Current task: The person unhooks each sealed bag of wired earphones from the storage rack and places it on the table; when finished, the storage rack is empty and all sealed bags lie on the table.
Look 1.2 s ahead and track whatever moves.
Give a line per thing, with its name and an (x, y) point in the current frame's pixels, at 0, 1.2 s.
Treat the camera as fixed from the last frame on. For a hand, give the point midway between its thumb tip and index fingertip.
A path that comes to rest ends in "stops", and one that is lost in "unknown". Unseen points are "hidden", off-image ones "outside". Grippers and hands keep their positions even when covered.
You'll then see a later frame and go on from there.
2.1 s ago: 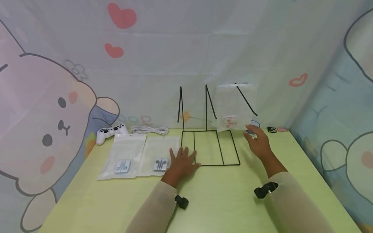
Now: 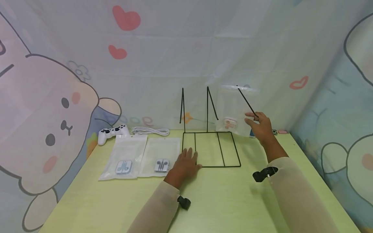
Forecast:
right hand: (240, 117) (233, 119)

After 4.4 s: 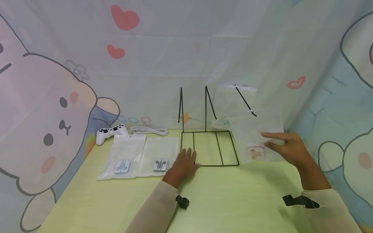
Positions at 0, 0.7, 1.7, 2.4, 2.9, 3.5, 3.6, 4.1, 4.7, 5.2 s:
sealed bag of pink earphones: (257, 136) (259, 140) (260, 148) (260, 151) (263, 152) (267, 154) (267, 155) (266, 156) (263, 156) (262, 157)
right hand: (257, 139) (258, 143) (258, 149) (258, 150) (260, 150) (262, 150) (262, 151) (260, 152) stops

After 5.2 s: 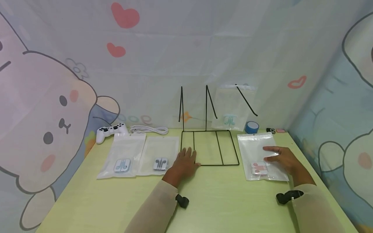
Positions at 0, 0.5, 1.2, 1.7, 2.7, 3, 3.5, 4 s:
right hand: (258, 152) (257, 153) (259, 152) (266, 148) (248, 130) (246, 126) (244, 120) (238, 117)

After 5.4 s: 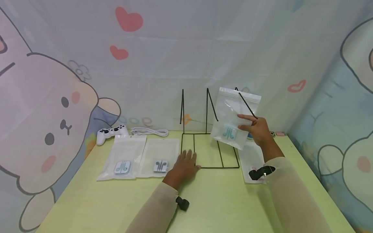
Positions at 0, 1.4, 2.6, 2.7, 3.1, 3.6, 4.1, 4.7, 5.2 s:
sealed bag of teal earphones: (235, 118) (244, 130) (249, 139) (250, 140) (251, 141) (251, 145) (256, 144) (281, 155) (292, 159)
right hand: (233, 121) (242, 132) (248, 141) (248, 142) (249, 143) (248, 145) (255, 142) (277, 147) (285, 151)

